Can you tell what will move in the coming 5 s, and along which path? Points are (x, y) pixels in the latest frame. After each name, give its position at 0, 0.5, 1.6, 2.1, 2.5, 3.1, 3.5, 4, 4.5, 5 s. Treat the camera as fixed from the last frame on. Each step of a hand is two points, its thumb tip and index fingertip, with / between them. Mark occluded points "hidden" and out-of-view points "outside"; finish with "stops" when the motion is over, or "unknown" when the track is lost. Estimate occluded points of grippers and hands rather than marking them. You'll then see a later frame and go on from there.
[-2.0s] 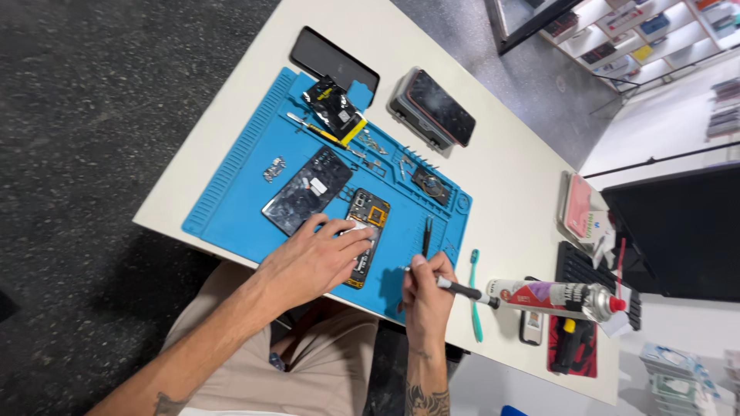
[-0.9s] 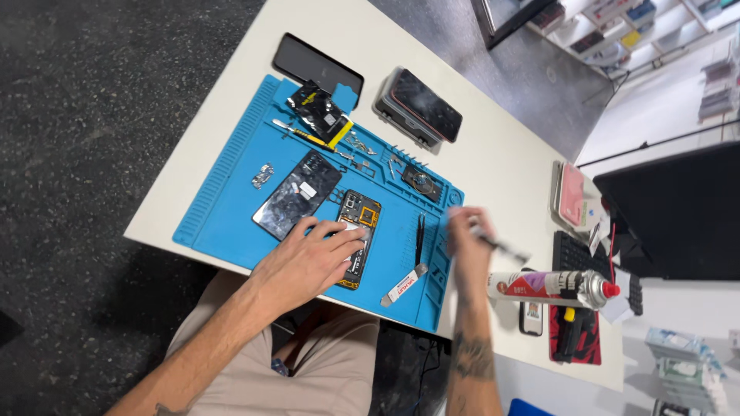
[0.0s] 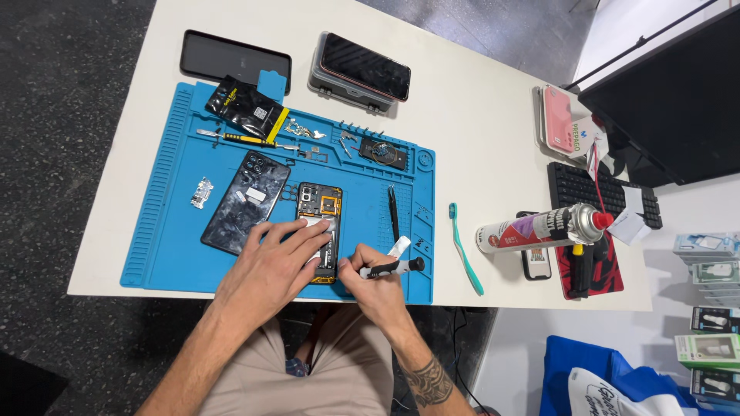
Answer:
black and silver precision screwdriver: (386, 269) (387, 268) (388, 269) (394, 269) (389, 270) (385, 270) (387, 268) (388, 268) (388, 269) (406, 262)
right hand: (343, 259)/(350, 279) (343, 260)/(351, 280) (340, 262)/(350, 281) (343, 259)/(351, 280) (340, 261)/(350, 283) (339, 260)/(348, 282) (342, 261)/(350, 282) (339, 260)/(348, 282) (340, 260)/(349, 282) (356, 251)/(366, 272)

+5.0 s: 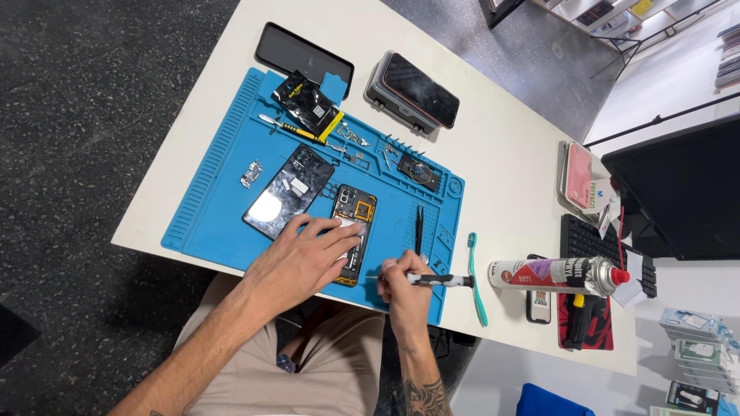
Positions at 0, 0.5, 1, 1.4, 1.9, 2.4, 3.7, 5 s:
black and silver precision screwdriver: (430, 280) (481, 267) (511, 201) (398, 301) (402, 293) (402, 293) (403, 292) (412, 295)
right hand: (384, 260)/(389, 281) (446, 231)/(447, 253) (478, 182)/(479, 195) (358, 277)/(367, 283) (360, 272)/(366, 290) (359, 272)/(365, 290) (359, 270)/(367, 290) (371, 268)/(380, 267)

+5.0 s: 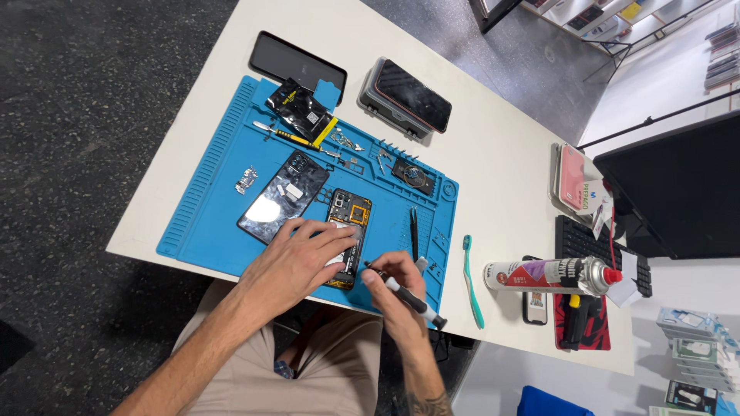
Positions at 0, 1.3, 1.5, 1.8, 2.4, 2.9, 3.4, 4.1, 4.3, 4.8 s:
black and silver precision screwdriver: (407, 297) (388, 283) (390, 281) (391, 279) (390, 277) (390, 277) (391, 277) (364, 273) (365, 272) (383, 271)
left hand: (339, 267)/(357, 240) (326, 254)/(348, 246) (330, 252)/(345, 247) (333, 252)/(347, 247) stops
right hand: (366, 271)/(374, 270) (380, 280)/(390, 289) (383, 277)/(387, 283) (381, 275)/(385, 281) (381, 273)/(385, 281) (382, 272)/(386, 281) (383, 271)/(386, 281) (365, 277)/(361, 265) (370, 273)/(367, 264) (378, 279)/(384, 266)

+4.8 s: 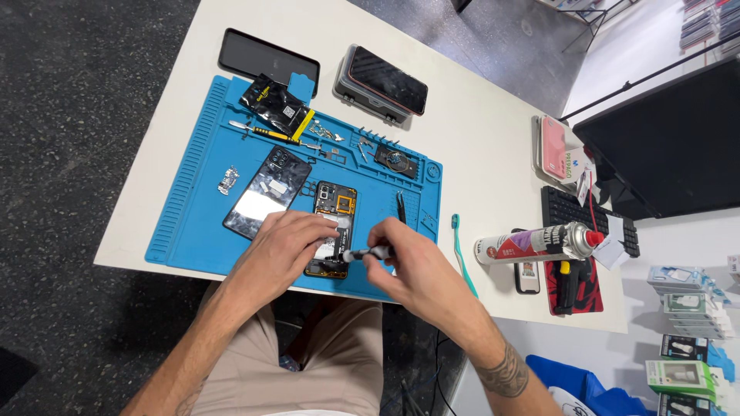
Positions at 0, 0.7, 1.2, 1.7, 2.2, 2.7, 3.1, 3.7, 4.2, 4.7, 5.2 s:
black and silver precision screwdriver: (370, 253) (378, 276) (376, 281) (374, 280) (375, 280) (375, 282) (376, 281) (376, 280) (384, 276) (411, 260) (398, 224)
left hand: (324, 240)/(334, 238) (312, 252)/(322, 244) (320, 277)/(321, 266) (317, 275)/(322, 266) (316, 275)/(321, 266) (315, 275)/(321, 266) (315, 275)/(321, 266) (315, 275)/(321, 266) (313, 281)/(323, 263) (309, 280)/(309, 260) (346, 268)/(315, 215)
right hand: (365, 260)/(371, 248) (347, 257)/(348, 244) (334, 267)/(342, 272) (333, 267)/(341, 272) (334, 266)/(342, 271) (333, 267)/(342, 272) (334, 267)/(341, 272) (334, 265)/(341, 272) (341, 256)/(343, 251) (364, 256)/(368, 273) (379, 241)/(394, 237)

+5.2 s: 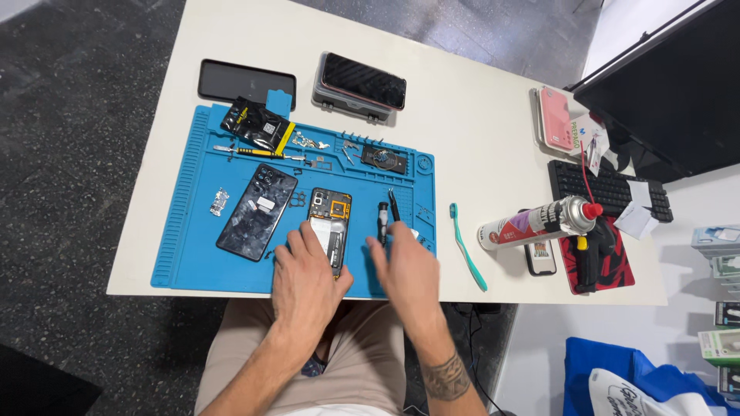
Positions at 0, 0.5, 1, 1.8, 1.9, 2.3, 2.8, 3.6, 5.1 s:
black and silver precision screwdriver: (383, 224) (378, 246) (373, 272) stops
opened smartphone with exposed internals: (326, 235) (327, 240) (338, 226) (352, 228) (363, 218) (382, 228) (345, 243) (339, 236) (339, 236)
left hand: (342, 272)/(304, 226) (320, 237)/(325, 240) (285, 212)/(312, 201) (297, 214)/(321, 193) (291, 212)/(316, 192) (287, 190)/(331, 178) (217, 202)/(268, 182) (198, 222)/(251, 200) (310, 207)/(352, 198)
right hand: (369, 242)/(387, 236) (333, 243)/(312, 206) (341, 254)/(329, 199) (352, 260)/(346, 203) (359, 249)/(359, 189) (367, 262)/(387, 211) (354, 241)/(339, 246) (296, 238)/(299, 234) (336, 232)/(340, 230)

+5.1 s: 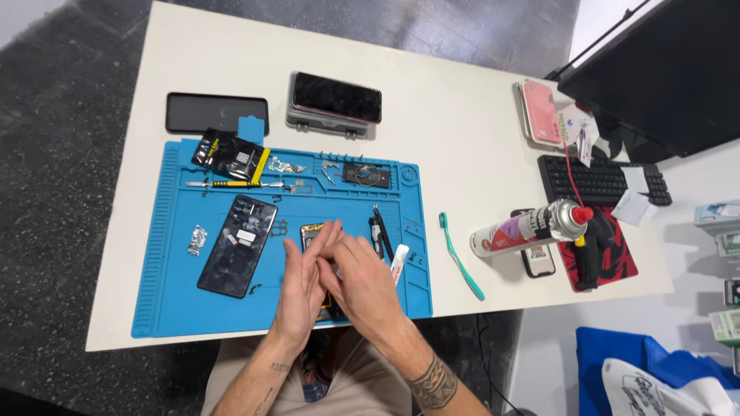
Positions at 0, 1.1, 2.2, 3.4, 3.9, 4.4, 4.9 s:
black and silver precision screwdriver: (377, 238) (373, 239) (381, 303) (348, 308) (315, 315) (316, 305) (329, 300)
left hand: (286, 241)/(334, 221) (305, 267)/(349, 241) (316, 312)/(321, 268) (321, 310)/(314, 278) stops
right hand: (317, 262)/(322, 258) (368, 252)/(386, 249) (386, 297)/(398, 303) (351, 291)/(377, 295) (341, 301)/(333, 291) (338, 308)/(339, 293) (353, 299)/(355, 291)

